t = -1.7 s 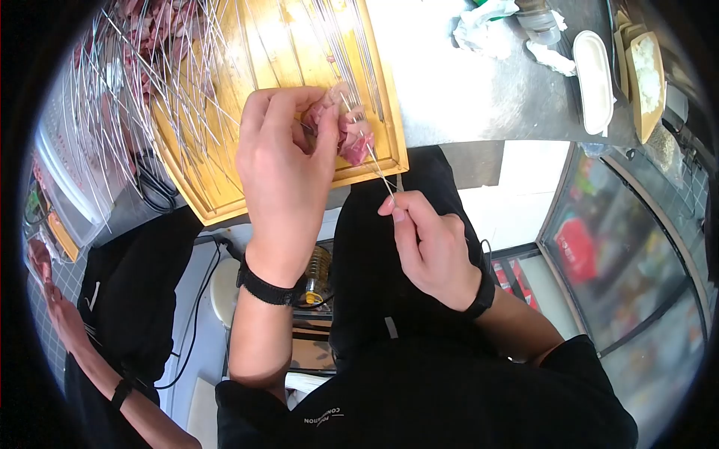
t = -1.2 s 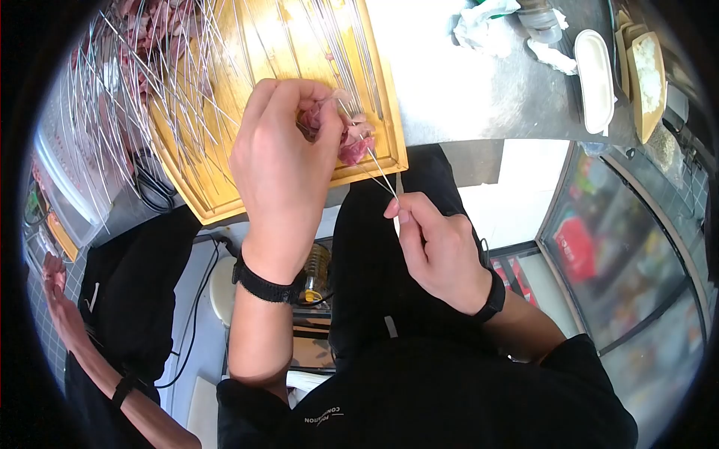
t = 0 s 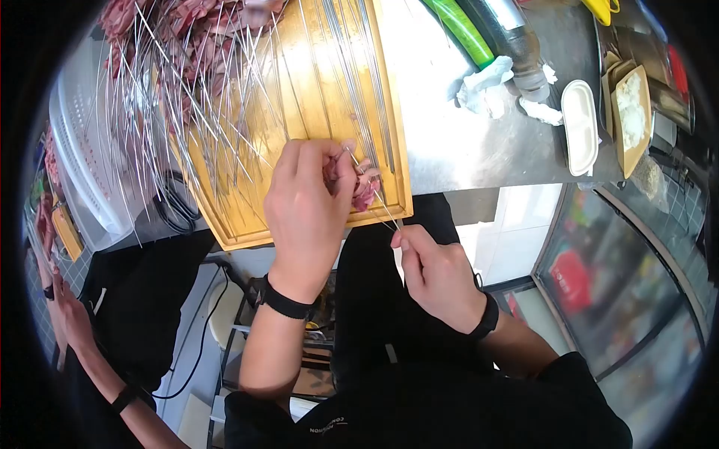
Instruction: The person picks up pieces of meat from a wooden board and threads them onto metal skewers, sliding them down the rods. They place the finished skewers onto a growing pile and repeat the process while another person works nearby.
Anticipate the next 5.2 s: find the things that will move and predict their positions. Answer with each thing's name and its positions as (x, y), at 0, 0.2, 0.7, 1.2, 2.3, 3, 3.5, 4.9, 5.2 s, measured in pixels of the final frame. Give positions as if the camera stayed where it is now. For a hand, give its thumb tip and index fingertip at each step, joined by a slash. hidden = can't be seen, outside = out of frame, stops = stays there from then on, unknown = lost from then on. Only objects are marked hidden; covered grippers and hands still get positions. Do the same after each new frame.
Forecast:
double metal skewer with meat: (362, 185) (364, 187) (368, 187) (360, 173) (240, 335) (146, 245) hidden hidden hidden
piece of raw meat: hidden hidden hidden hidden hidden hidden hidden (57, 283) (279, 226)
left hand: (341, 160)/(333, 156) (342, 158)/(334, 153) (345, 160)/(339, 153) (346, 167)/(341, 158) (157, 321)/(206, 253) (75, 223)/(121, 143) unknown
right hand: (403, 247)/(400, 244) (406, 249)/(402, 245) (409, 253)/(406, 246) (398, 224)/(397, 221) (368, 396)/(356, 371) (247, 323)/(252, 292) (92, 177)/(109, 200) (413, 137)/(410, 145) (383, 144)/(393, 138)

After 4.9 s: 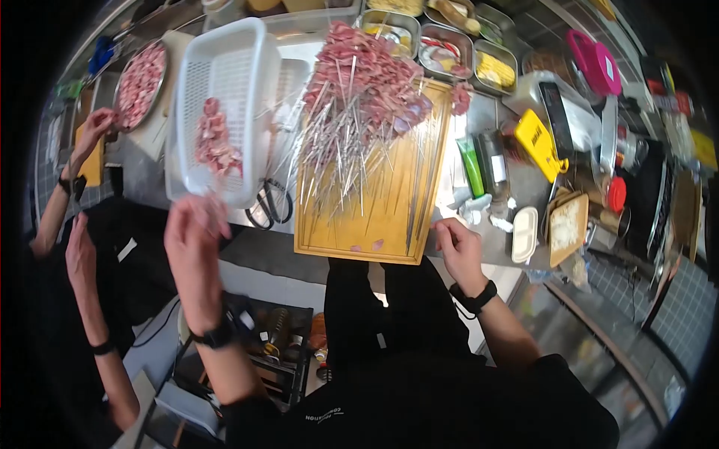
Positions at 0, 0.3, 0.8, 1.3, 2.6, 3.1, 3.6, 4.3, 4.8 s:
metal skewer: hidden hidden (426, 198) (438, 239) (429, 268) (467, 261) (456, 264) (429, 271) (411, 275)
piece of raw meat: (204, 207) (377, 246) (384, 233) (377, 231) (377, 229) (380, 231) (393, 242) stops
left hand: (203, 212)/(208, 207) (378, 258)/(378, 246) (380, 241)/(383, 231) (370, 232)/(367, 224) (412, 271)/(425, 265) (368, 235)/(376, 225) (386, 244)/(390, 237) (391, 248)/(391, 239) (382, 245)/(383, 239)
right hand: (439, 226)/(435, 229) (423, 225)/(427, 223) (422, 205)/(427, 209) (439, 244)/(440, 249) (437, 266)/(430, 255) (488, 245)/(476, 256) (460, 259)/(452, 265) (442, 274)/(437, 260) (421, 292)/(414, 276)

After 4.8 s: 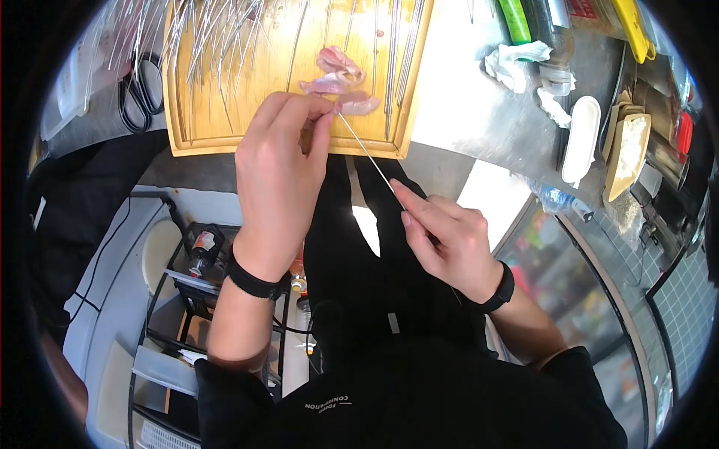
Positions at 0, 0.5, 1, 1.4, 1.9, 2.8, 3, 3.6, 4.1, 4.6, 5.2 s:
metal skewer: (388, 182) (389, 183) (386, 183) (380, 170) (421, 186) (368, 180) (368, 179) (366, 177) (358, 160) (421, 180) (427, 175)
piece of raw meat: (356, 103) (354, 105) (356, 103) (360, 103) (398, 126) (347, 122) (348, 121) (349, 120) (350, 120) (412, 150) (418, 145)
piece of raw meat: (327, 85) (327, 85) (327, 85) (327, 85) (355, 100) (331, 101) (330, 101) (333, 100) (340, 98) (409, 128) (412, 123)
piece of raw meat: (339, 64) (339, 64) (339, 64) (339, 64) (339, 64) (339, 64) (339, 64) (339, 64) (339, 64) (338, 72) (369, 51)
left hand: (321, 117)/(322, 105) (326, 116)/(324, 109) (326, 116)/(322, 112) (330, 131)/(327, 124) (345, 109)/(345, 94) (303, 119)/(301, 111) (305, 116)/(304, 108) (306, 116)/(300, 111) (317, 122)/(314, 117) (328, 79)/(326, 62) (332, 71)/(355, 47)
right hand: (409, 217)/(395, 184) (412, 225)/(397, 183) (404, 227)/(391, 183) (395, 209)/(385, 169) (429, 223)/(425, 191) (390, 215)/(376, 179) (387, 215)/(375, 180) (383, 221)/(373, 177) (374, 202)/(364, 160) (426, 216)/(423, 181) (434, 211)/(433, 178)

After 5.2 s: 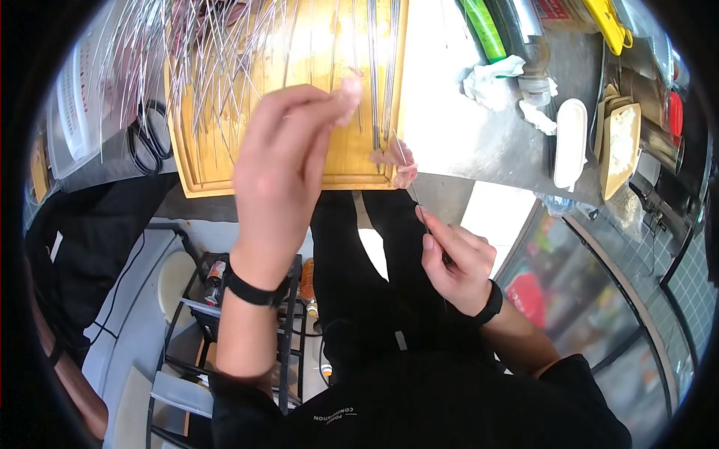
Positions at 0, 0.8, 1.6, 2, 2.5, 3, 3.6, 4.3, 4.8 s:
metal skewer: (417, 202) (373, 192) (365, 183) (360, 180) (350, 198) (349, 214) (365, 203) (428, 187) (439, 178)
piece of raw meat: (406, 175) (365, 156) (357, 147) (352, 147) (334, 164) (351, 180) (385, 174) (425, 169) (433, 156)
piece of raw meat: (398, 156) (360, 142) (348, 133) (346, 134) (336, 151) (354, 158) (383, 156) (419, 154) (425, 143)
piece of raw meat: (349, 97) (338, 113) (334, 113) (335, 112) (329, 141) (351, 137) (382, 136) (419, 136) (424, 131)
left hand: (318, 119)/(334, 97) (311, 144)/(301, 138) (306, 142)/(298, 140) (309, 146)/(300, 143) (286, 162)/(296, 123) (316, 136)/(345, 121) (320, 175)/(339, 140) (96, 94)/(97, 78) (68, 215)/(91, 189)
right hand: (428, 233)/(422, 205) (392, 226)/(380, 194) (388, 224)/(373, 186) (381, 215)/(365, 181) (384, 230)/(359, 201) (374, 260)/(364, 253) (376, 224)/(363, 228) (432, 215)/(413, 215) (441, 205)/(423, 203)

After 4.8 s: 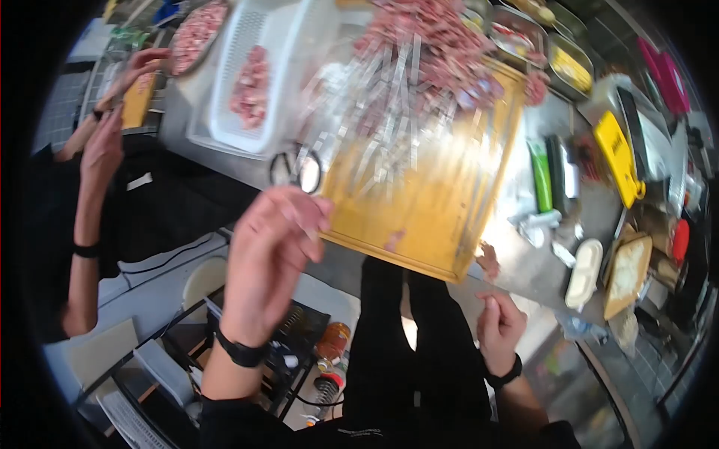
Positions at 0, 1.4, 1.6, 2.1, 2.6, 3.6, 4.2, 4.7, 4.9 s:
metal skewer: (490, 283) (492, 271) (491, 272) (480, 279) (455, 293) (453, 290) (459, 280) (477, 271) (488, 249)
piece of raw meat: (490, 268) (485, 270) (483, 270) (473, 276) (454, 296) (452, 288) (450, 289) (469, 268) (482, 235)
piece of raw meat: (488, 259) (484, 262) (483, 264) (475, 269) (462, 287) (461, 283) (454, 279) (467, 260) (486, 229)
piece of raw meat: (486, 250) (483, 253) (482, 256) (475, 262) (457, 279) (454, 272) (450, 272) (466, 251) (485, 221)
piece of raw meat: (306, 216) (437, 228) (440, 233) (441, 237) (441, 234) (440, 229) (452, 248) (467, 242) (492, 216)
left hand: (291, 203)/(306, 198) (432, 233)/(433, 228) (433, 253)/(433, 250) (426, 245)/(423, 237) (424, 240)/(420, 239) (422, 237)/(424, 234) (438, 249)/(439, 223) (448, 245)/(453, 221) (398, 235)/(405, 213)
right hand: (486, 299)/(476, 296) (482, 296)/(477, 290) (481, 295)/(476, 290) (475, 300)/(471, 295) (460, 319)/(457, 309) (458, 315)/(455, 306) (454, 313)/(454, 303) (470, 294)/(469, 282) (471, 268)/(472, 253)

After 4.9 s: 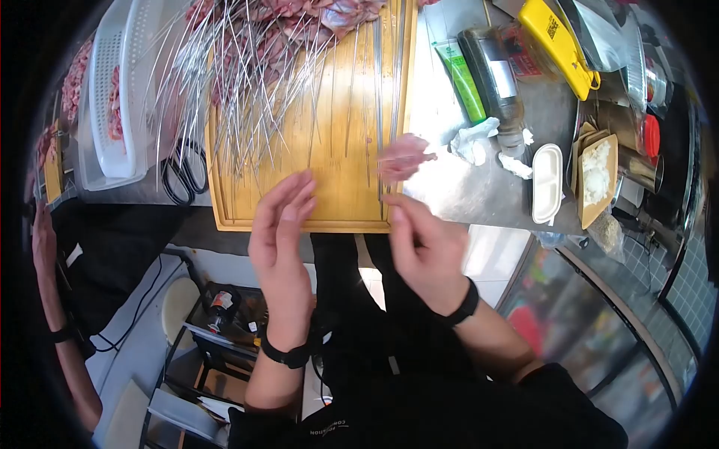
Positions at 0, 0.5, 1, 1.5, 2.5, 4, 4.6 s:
metal skewer: (398, 191) (336, 233) (336, 233) (336, 233) (336, 233) (336, 233) (371, 247)
metal skewer: hidden hidden (377, 136) (396, 146) (362, 262) (346, 237) (346, 245)
piece of raw meat: (399, 169) (344, 183) (344, 183) (344, 183) (344, 183) (351, 175) (345, 196)
piece of raw meat: (404, 161) (354, 168) (354, 168) (354, 168) (354, 168) (354, 168) hidden
piece of raw meat: (401, 152) (347, 157) (347, 157) (347, 157) (347, 157) (347, 157) hidden
piece of raw meat: (407, 144) (343, 143) stops
left hand: (288, 206)/(294, 175) (327, 216)/(344, 173) (345, 188)/(359, 177) (331, 198)/(339, 182) (367, 271)/(369, 261) (338, 190)/(345, 185) (350, 182)/(358, 179)
right hand: (396, 214)/(391, 196) (385, 181)/(386, 175) (385, 143)/(392, 150) (400, 156)/(403, 165) (357, 295)/(361, 286) (345, 263)/(351, 259) (341, 275)/(347, 267)

